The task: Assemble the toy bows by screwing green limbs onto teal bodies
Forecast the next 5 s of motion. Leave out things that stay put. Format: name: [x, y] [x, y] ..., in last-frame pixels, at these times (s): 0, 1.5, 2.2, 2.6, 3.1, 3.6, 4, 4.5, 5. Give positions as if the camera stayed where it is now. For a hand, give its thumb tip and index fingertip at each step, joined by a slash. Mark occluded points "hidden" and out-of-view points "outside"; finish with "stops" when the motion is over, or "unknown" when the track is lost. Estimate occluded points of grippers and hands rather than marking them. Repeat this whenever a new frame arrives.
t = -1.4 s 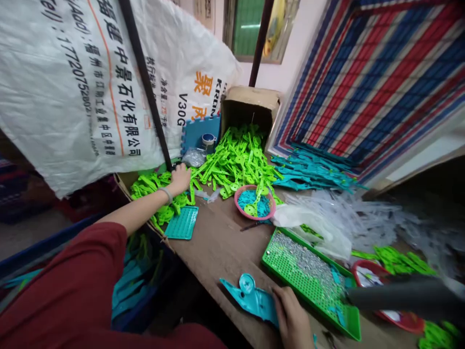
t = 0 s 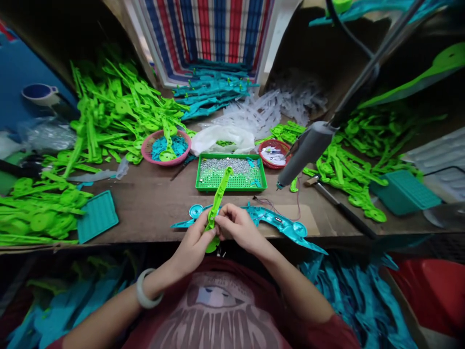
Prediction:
green limb half, hollow: [217, 204] [193, 190] [199, 179] [207, 178] [201, 182] [195, 182] [196, 181] [216, 174] [211, 183]
left hand: [215, 227]/[221, 213] [192, 200]/[200, 202] [195, 195]/[202, 194] [200, 199]/[205, 196] [200, 195]/[205, 194] [197, 192]/[202, 191] [198, 193]/[203, 192] [215, 194]/[221, 192] [209, 199]/[214, 185]
right hand: [212, 217]/[221, 222] [223, 201]/[221, 203] [210, 202]/[213, 206] [214, 199]/[217, 200] [218, 197]/[219, 198] [218, 212]/[219, 209] [221, 206]/[216, 207] [214, 199]/[224, 196] [235, 181]/[233, 189]

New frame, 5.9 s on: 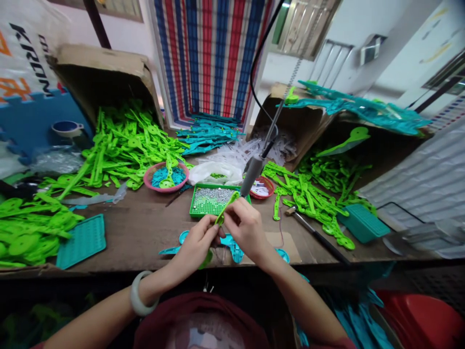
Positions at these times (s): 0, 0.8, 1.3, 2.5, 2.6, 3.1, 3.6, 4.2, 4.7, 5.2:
teal bow body: [235, 248] [235, 248] [235, 248] [243, 236] [248, 238] stops
green limb half, hollow: [222, 216] [216, 220] [220, 228] [166, 221] [170, 223] [174, 229] [177, 224] stops
left hand: [222, 222]/[223, 228] [212, 232]/[220, 226] [217, 239]/[223, 246] [173, 227]/[172, 233] [179, 229]/[177, 235] [185, 233]/[183, 241] [189, 228]/[186, 236] [185, 239]/[187, 231] [184, 242]/[186, 240] [188, 240]/[192, 241]
right hand: [227, 212]/[227, 220] [220, 224]/[218, 224] [221, 229]/[226, 227] [215, 247]/[208, 238] [219, 247]/[212, 237] [208, 234]/[204, 235] [210, 226]/[206, 228] [195, 240]/[193, 245] [196, 239]/[192, 243] [198, 242]/[194, 247]

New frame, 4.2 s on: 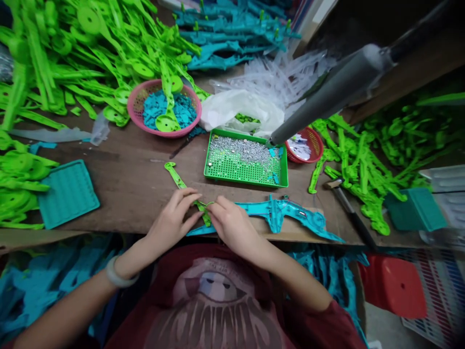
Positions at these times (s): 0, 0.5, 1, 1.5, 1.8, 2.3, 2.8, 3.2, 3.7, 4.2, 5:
teal bow body: [274, 211] [274, 211] [274, 211] [274, 211] [274, 211] [274, 211] [277, 211] [282, 220] stops
green limb half, hollow: [183, 187] [185, 190] [184, 188] [183, 188] [184, 188] [183, 188] [188, 189] [190, 191] [193, 194] stops
left hand: [198, 210]/[200, 199] [197, 211]/[199, 209] [202, 209]/[206, 209] [200, 208]/[203, 209] [200, 209]/[202, 210] [207, 213]/[202, 211] [215, 214]/[213, 214] [219, 218]/[219, 219] [221, 222]/[226, 221] [230, 225]/[227, 218] [240, 224]/[237, 225]
right hand: [211, 213]/[208, 217] [211, 209]/[206, 212] [214, 214]/[210, 218] [219, 217]/[214, 220] [217, 220]/[210, 221] [226, 216]/[220, 219] [231, 210]/[224, 216] [231, 210]/[225, 215] [237, 215]/[232, 220] [238, 211]/[232, 217] [250, 211]/[247, 215]

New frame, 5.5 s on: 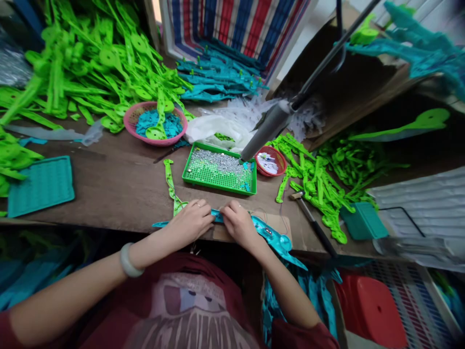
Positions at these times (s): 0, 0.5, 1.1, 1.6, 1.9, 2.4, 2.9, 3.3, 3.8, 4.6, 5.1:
teal bow body: [254, 224] [256, 225] [244, 225] [241, 220] [239, 216] stops
translucent plastic blade: hidden hidden hidden hidden [334, 153] [125, 169] [143, 174] [158, 180] [156, 177] [142, 167] [151, 169]
left hand: [212, 223]/[209, 223] [211, 221]/[210, 222] [213, 220]/[224, 220] unknown
right hand: [224, 214]/[220, 217] [225, 216]/[221, 220] [309, 138]/[304, 148] [268, 99]/[271, 99] [314, 182]/[328, 169] [175, 208]/[181, 194] [172, 204]/[171, 194] [178, 207]/[176, 198] [179, 208]/[176, 198] [172, 205]/[169, 194] [173, 203]/[171, 192]

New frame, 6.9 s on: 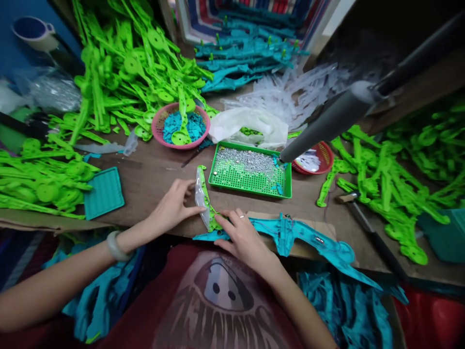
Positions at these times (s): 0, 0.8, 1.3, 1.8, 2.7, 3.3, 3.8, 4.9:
green limb half, hollow: [209, 204] [212, 208] [207, 207] [195, 206] hidden hidden hidden hidden
translucent plastic blade: [201, 199] [201, 203] [201, 203] [201, 203] [201, 203] [193, 201] [193, 203] [189, 208]
green limb cover half: hidden hidden [16, 99] [164, 263] [205, 203] stops
right hand: [217, 242]/[214, 219] [225, 227]/[216, 220] [219, 238]/[215, 219] [202, 281]/[184, 269] [215, 232]/[202, 218] [224, 240]/[209, 224] [224, 240]/[213, 227] [223, 241]/[214, 231]

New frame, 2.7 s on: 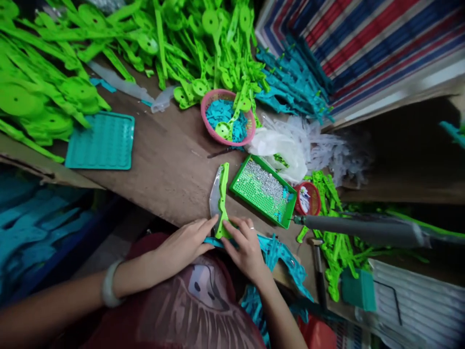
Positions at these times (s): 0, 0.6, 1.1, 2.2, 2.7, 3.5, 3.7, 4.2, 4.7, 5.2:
translucent plastic blade: [214, 197] [210, 198] [210, 200] [209, 205] stops
green limb cover half: [222, 206] [219, 207] [218, 208] [220, 206] [212, 213] [214, 221] [213, 210] [218, 207] [217, 208] [224, 207]
grey electric screwdriver: [367, 229] [367, 229] [367, 229] [367, 229] [367, 229] [367, 229] [367, 229] [367, 229] [367, 229] [345, 199]
left hand: [211, 241]/[222, 217] [218, 251]/[222, 224] [203, 223]/[217, 219] [219, 248]/[229, 236] [218, 266]/[226, 246] [216, 264]/[225, 244] [219, 258]/[228, 241] [219, 243]/[231, 240] [222, 245]/[233, 238] [221, 241]/[237, 242]
right hand: [225, 238]/[221, 221] [228, 248]/[223, 229] [227, 248]/[221, 231] [228, 248]/[223, 236] [249, 210]/[250, 222] [210, 165]/[212, 190] [298, 193]/[278, 220] [327, 247]/[290, 261] [307, 252]/[277, 265] [309, 201]/[315, 188]

